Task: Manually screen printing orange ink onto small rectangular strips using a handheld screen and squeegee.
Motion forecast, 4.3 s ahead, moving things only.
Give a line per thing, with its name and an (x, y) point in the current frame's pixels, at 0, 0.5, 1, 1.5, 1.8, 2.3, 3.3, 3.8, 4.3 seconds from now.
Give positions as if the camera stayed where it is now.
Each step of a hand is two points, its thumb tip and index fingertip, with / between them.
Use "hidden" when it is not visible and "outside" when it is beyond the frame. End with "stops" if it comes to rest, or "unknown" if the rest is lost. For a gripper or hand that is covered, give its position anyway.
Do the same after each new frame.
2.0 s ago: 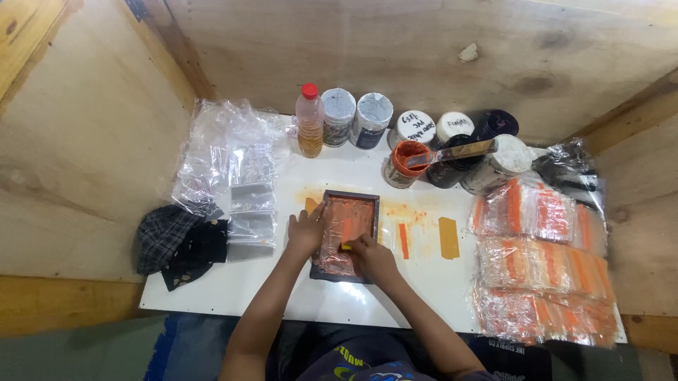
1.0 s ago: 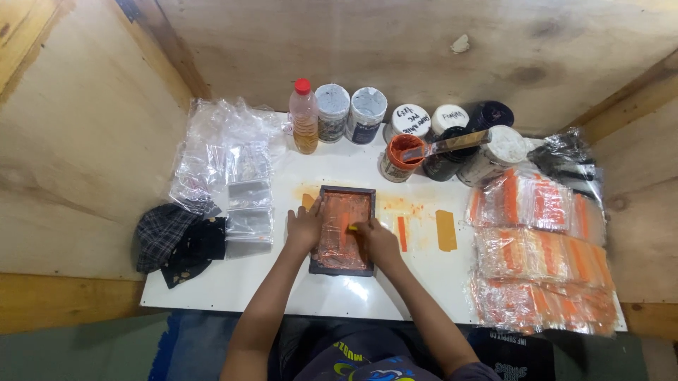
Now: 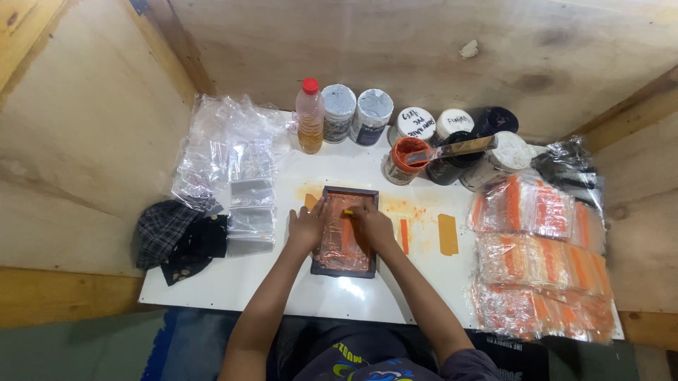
small yellow squeegee: (349, 212) (346, 243) (343, 202) (342, 252) (340, 208) (334, 223) (348, 209) (350, 253) (358, 202)
right hand: (350, 217)/(349, 214) (347, 247)/(345, 243) (348, 206)/(343, 202) (346, 260)/(343, 250) (343, 210)/(342, 207) (335, 230)/(335, 225) (347, 214)/(349, 208) (352, 259)/(349, 252) (363, 206)/(358, 201)

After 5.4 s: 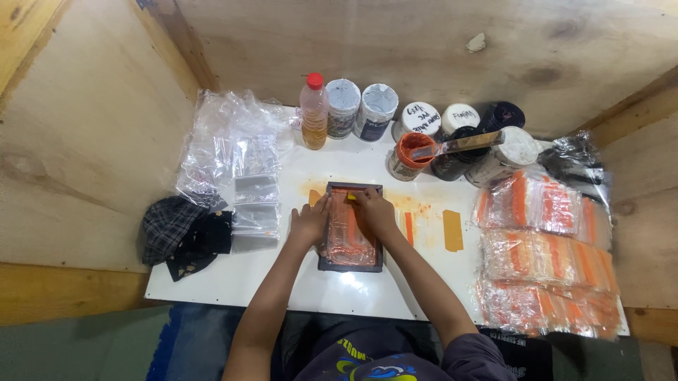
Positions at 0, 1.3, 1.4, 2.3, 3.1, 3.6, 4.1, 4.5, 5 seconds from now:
small yellow squeegee: (352, 197) (342, 222) (342, 234) (347, 197) (355, 213) (352, 186) stops
left hand: (314, 246)/(330, 202) (316, 242)/(334, 202) (315, 245)/(333, 203) (317, 244)/(330, 201) (314, 248)/(327, 201) (316, 248)/(329, 199) (319, 251)/(329, 205) (338, 226)/(326, 206) (332, 220)/(325, 208)
right hand: (352, 200)/(353, 194) (339, 229)/(338, 223) (343, 242)/(339, 234) (353, 203)/(349, 197) (361, 223)/(357, 215) (358, 193)/(358, 181) (430, 236)/(422, 223) (436, 245)/(425, 236) (436, 245)/(424, 233)

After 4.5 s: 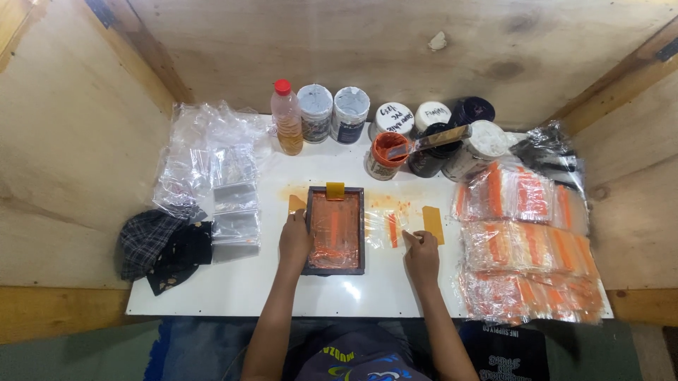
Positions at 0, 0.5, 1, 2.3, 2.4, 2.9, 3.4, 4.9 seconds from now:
dark-framed printing screen with orange ink: (334, 231) (332, 228) (312, 226) (300, 230) stops
small yellow squeegee: (335, 190) (331, 188) (308, 185) (299, 190) (299, 190) (299, 190) (294, 200) (298, 241)
left hand: (316, 232)/(304, 213) (310, 227)/(303, 215) (289, 225)/(280, 215) (276, 231)/(269, 219) (276, 231)/(268, 218) (275, 224)/(268, 218) (273, 218)/(269, 209) (273, 217)/(271, 210)
right hand: (415, 244)/(405, 236) (416, 243)/(404, 233) (415, 243)/(404, 233) (421, 240)/(411, 230) (421, 240)/(411, 230) (363, 220)/(355, 207) (295, 205)/(296, 200) (300, 249)/(299, 241)

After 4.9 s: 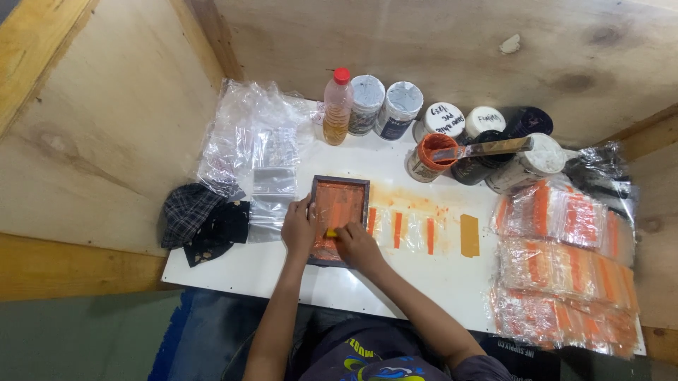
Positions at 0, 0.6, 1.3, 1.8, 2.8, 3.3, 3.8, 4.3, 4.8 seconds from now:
small yellow squeegee: (333, 233) (336, 186) (327, 240) (341, 188) (344, 218) (346, 203) (332, 235) (335, 195) (327, 239)
right hand: (334, 241)/(335, 232) (342, 192)/(341, 187) (330, 247)/(327, 239) (340, 193)/(343, 186) (351, 231)/(348, 222) (350, 210)/(349, 204) (338, 246)/(337, 234) (341, 201)/(339, 195) (333, 249)/(329, 237)

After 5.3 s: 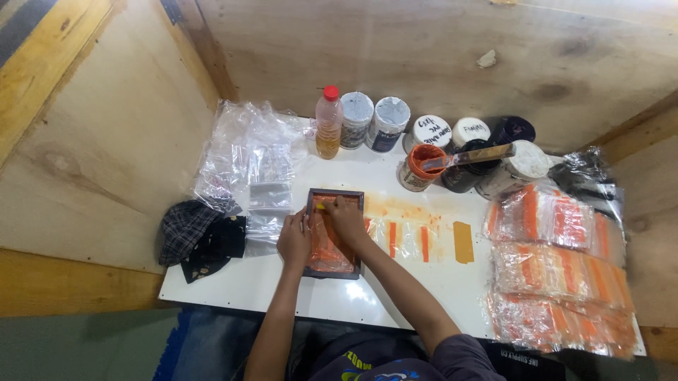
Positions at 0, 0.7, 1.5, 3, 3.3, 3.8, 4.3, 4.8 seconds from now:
small yellow squeegee: (322, 206) (323, 254) (318, 231) (329, 248) (324, 199) (316, 229) (326, 231) (324, 210)
right hand: (327, 211)/(323, 204) (329, 263)/(326, 254) (319, 238)/(318, 233) (332, 257)/(329, 247) (327, 203)/(326, 197) (321, 243)/(317, 232) (334, 240)/(329, 232) (330, 223)/(327, 214)

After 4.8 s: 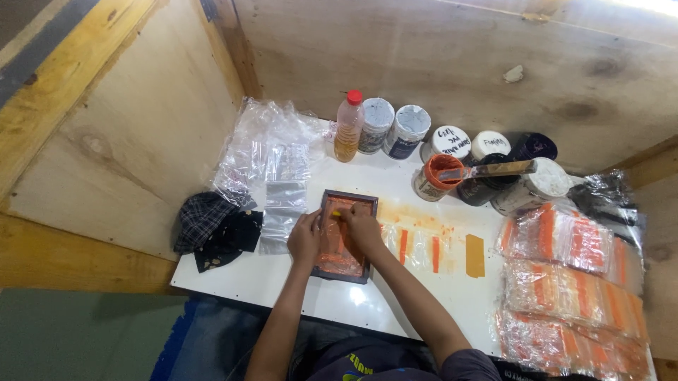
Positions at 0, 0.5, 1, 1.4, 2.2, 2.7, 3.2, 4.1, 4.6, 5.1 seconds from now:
small yellow squeegee: (337, 213) (338, 251) (352, 210) (336, 254) (342, 215) (335, 247) (337, 210) (350, 207) (341, 247) (343, 206)
right hand: (341, 226)/(339, 217) (341, 260)/(337, 249) (351, 219)/(353, 210) (341, 262)/(339, 253) (341, 224)/(342, 215) (338, 256)/(334, 246) (345, 218)/(341, 210) (353, 214)/(353, 208) (343, 258)/(340, 243) (345, 214)/(347, 208)

